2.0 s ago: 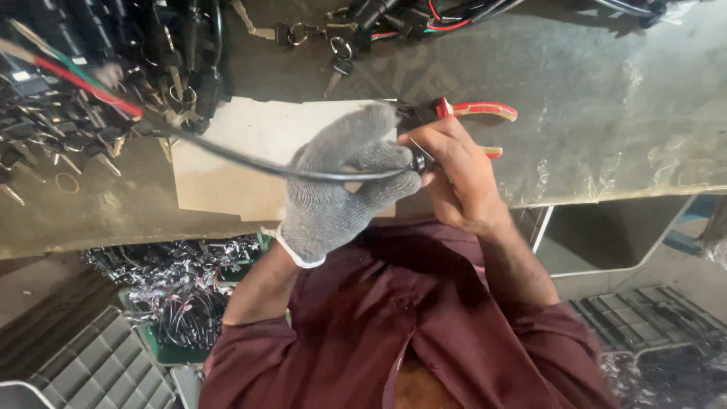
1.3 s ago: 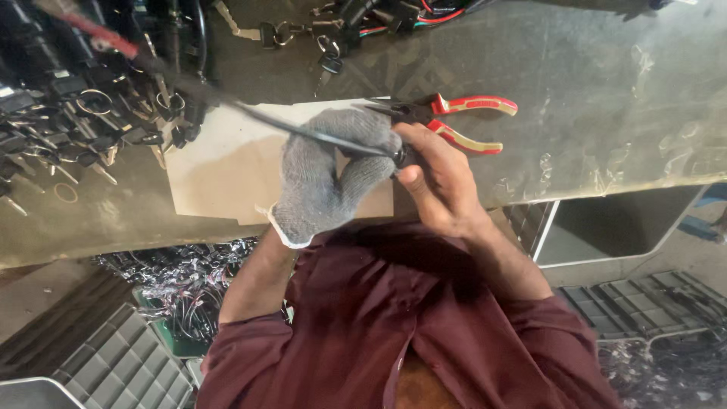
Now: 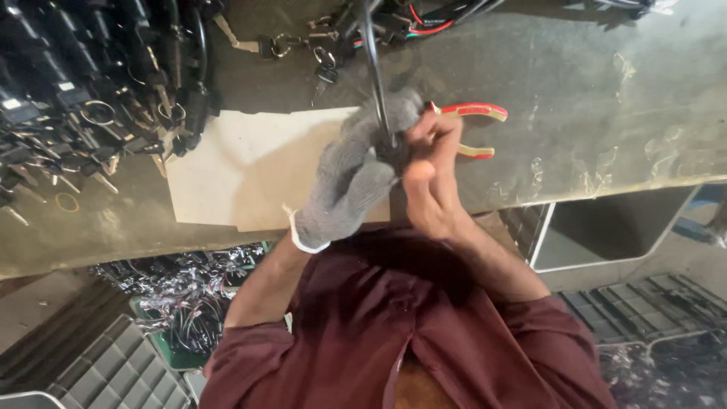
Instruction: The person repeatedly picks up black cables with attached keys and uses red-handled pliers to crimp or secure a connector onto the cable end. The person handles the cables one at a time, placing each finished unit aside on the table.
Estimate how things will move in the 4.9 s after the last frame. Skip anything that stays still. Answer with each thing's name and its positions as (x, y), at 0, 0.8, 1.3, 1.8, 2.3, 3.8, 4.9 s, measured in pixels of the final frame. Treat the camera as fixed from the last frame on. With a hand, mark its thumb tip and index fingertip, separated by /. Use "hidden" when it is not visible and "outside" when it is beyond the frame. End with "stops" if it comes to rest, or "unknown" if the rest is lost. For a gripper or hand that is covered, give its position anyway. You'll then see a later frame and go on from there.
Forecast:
red-handled pliers: (445, 114) (435, 152) (426, 156) (426, 176) (420, 170) (448, 123) (448, 123)
black cable with key switch: (382, 114) (422, 154) (418, 147) (429, 137) (430, 137) hidden hidden
black cable with key switch: hidden hidden hidden hidden hidden (429, 85) (440, 119)
left hand: (385, 170)/(395, 130) (377, 192)/(388, 138) (395, 204)/(382, 131) (382, 190)/(371, 142) (400, 201)/(380, 136) (378, 136)/(371, 77) (366, 143)/(356, 97)
right hand: (400, 175)/(408, 128) (425, 161)/(433, 136) (405, 159)/(418, 139) (422, 179)/(435, 163) (399, 167)/(421, 153) (421, 122)/(431, 86) (426, 120)/(416, 124)

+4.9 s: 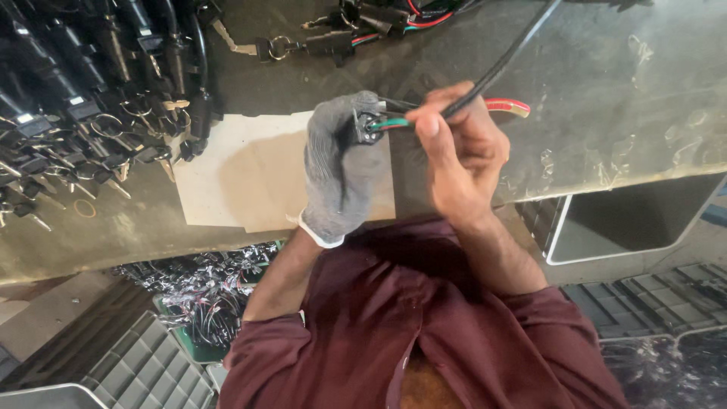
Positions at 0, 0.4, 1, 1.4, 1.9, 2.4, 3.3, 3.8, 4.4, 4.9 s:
black cable with key switch: (443, 112) (409, 167) (348, 143) (438, 142) (487, 171) (358, 99) (340, 165) (345, 122) (327, 214) (374, 102)
left hand: (368, 141)/(357, 94) (412, 162)/(400, 139) (210, 69)/(280, 61) (408, 153)/(417, 134) (464, 208)/(469, 192) (354, 133)/(377, 111) (409, 179)/(386, 136) (407, 172)/(383, 115) (392, 241)/(402, 206) (394, 165)/(385, 102)
right hand: (429, 114)/(419, 119) (386, 187)/(386, 186) (398, 170)/(406, 164) (468, 157)/(442, 114) (629, 86)/(639, 28) (416, 148)/(418, 85) (407, 168)/(413, 131) (411, 165)/(404, 164) (392, 214)/(372, 206) (388, 204)/(408, 118)

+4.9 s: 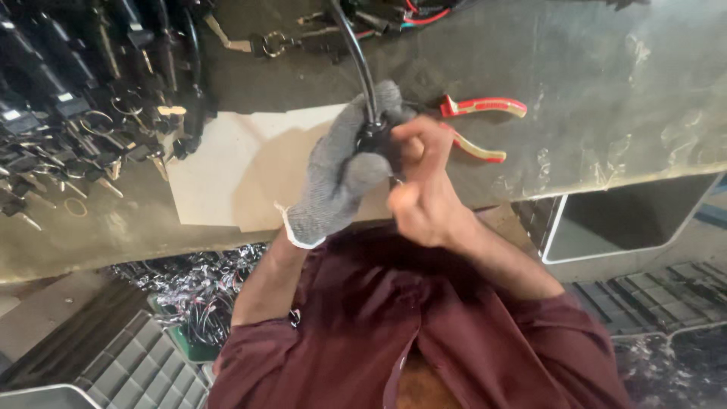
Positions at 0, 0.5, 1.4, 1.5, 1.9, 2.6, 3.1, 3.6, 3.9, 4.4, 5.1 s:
red-handled pliers: (450, 117) (503, 110) (422, 154) (423, 158) (437, 165) (420, 187) (423, 125) (462, 86) stops
black cable with key switch: (370, 100) (410, 124) (401, 132) (407, 137) (434, 133) (455, 164) (317, 151) hidden hidden hidden hidden
black cable with key switch: hidden hidden hidden hidden hidden hidden hidden hidden (453, 123) (350, 202) (458, 230)
left hand: (391, 163)/(382, 99) (400, 173)/(399, 143) (409, 200)/(371, 126) (411, 196)/(371, 129) (400, 187)/(372, 145) (416, 235)/(421, 156) (350, 145)/(290, 72) (337, 100)/(281, 19) (429, 205)/(430, 167) (437, 189)/(429, 152) (471, 258)/(478, 234)
right hand: (384, 203)/(405, 116) (479, 134)/(498, 102) (421, 158)/(427, 126) (410, 164)/(430, 131) (433, 159)/(450, 144) (381, 158)/(422, 142) (417, 144)/(439, 96) (534, 0)/outside (482, 86)/(500, 70) (381, 228)/(356, 216) (623, 258)/(548, 246)

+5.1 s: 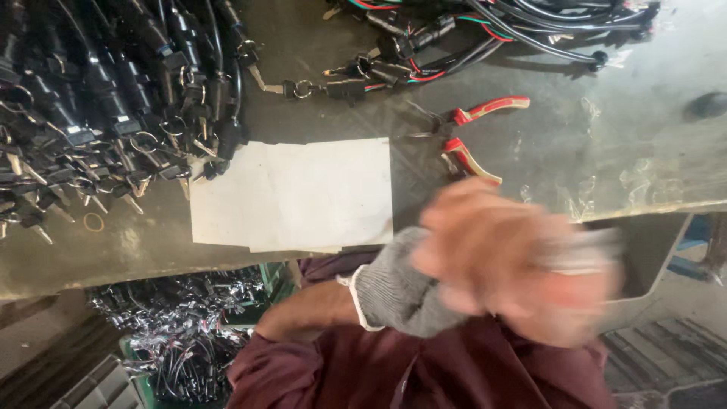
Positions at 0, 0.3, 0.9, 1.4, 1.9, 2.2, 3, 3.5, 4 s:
red-handled pliers: (456, 131) (456, 131) (456, 131) (456, 131) (456, 131) (456, 131) (456, 131) (456, 131) (484, 174)
black cable with key switch: (455, 251) (498, 261) (341, 195) (337, 195) (341, 163) (352, 148) (349, 199) (337, 126) (445, 169)
left hand: (465, 283)/(471, 262) (470, 279)/(474, 255) (393, 182)/(383, 166) (408, 207)/(383, 142) (389, 190)/(366, 149) (379, 190)/(358, 137) (399, 232)/(404, 217) (346, 168)/(355, 137) (408, 213)/(423, 181)
right hand: (592, 252)/(533, 253) (693, 266)/(638, 273) (410, 199)/(410, 164) (413, 198)/(405, 165) (395, 192)/(396, 163) (402, 192)/(390, 168) (400, 237)/(366, 215) (393, 211)/(441, 135) (454, 194)/(440, 170)

